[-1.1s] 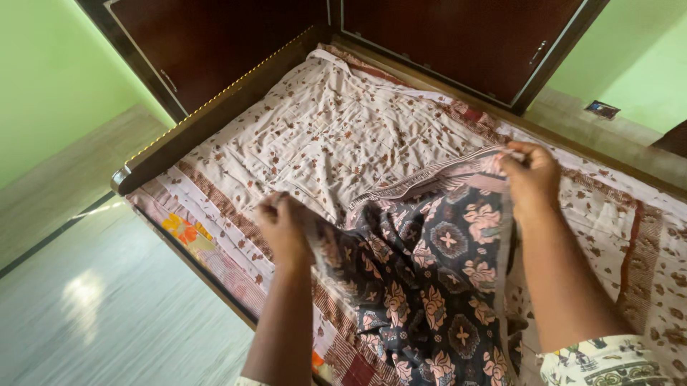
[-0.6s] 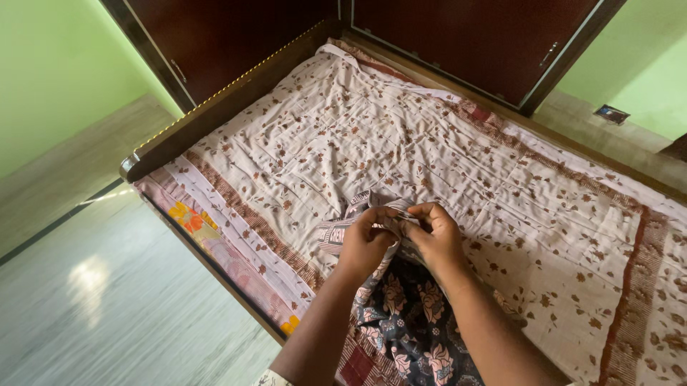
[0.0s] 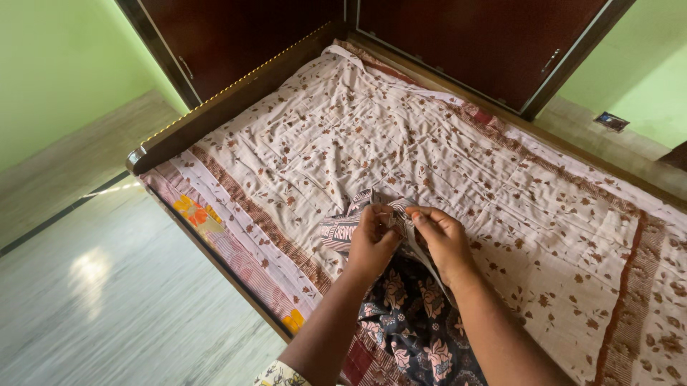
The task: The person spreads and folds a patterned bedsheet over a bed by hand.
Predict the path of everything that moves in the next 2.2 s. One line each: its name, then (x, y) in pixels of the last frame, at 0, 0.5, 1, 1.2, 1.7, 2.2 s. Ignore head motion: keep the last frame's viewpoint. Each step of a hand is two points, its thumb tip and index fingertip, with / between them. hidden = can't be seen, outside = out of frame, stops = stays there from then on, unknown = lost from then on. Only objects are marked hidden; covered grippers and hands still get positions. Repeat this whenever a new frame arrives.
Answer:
left hand: (396, 232)/(392, 212) (403, 230)/(393, 213) (390, 222)/(390, 209) (394, 227)/(396, 209) (394, 229)/(392, 214) (403, 214)/(403, 203)
right hand: (417, 217)/(409, 212) (407, 221)/(403, 213) (403, 222)/(405, 210) (410, 218)/(416, 210) (412, 223)/(417, 216) (414, 217)/(420, 207)

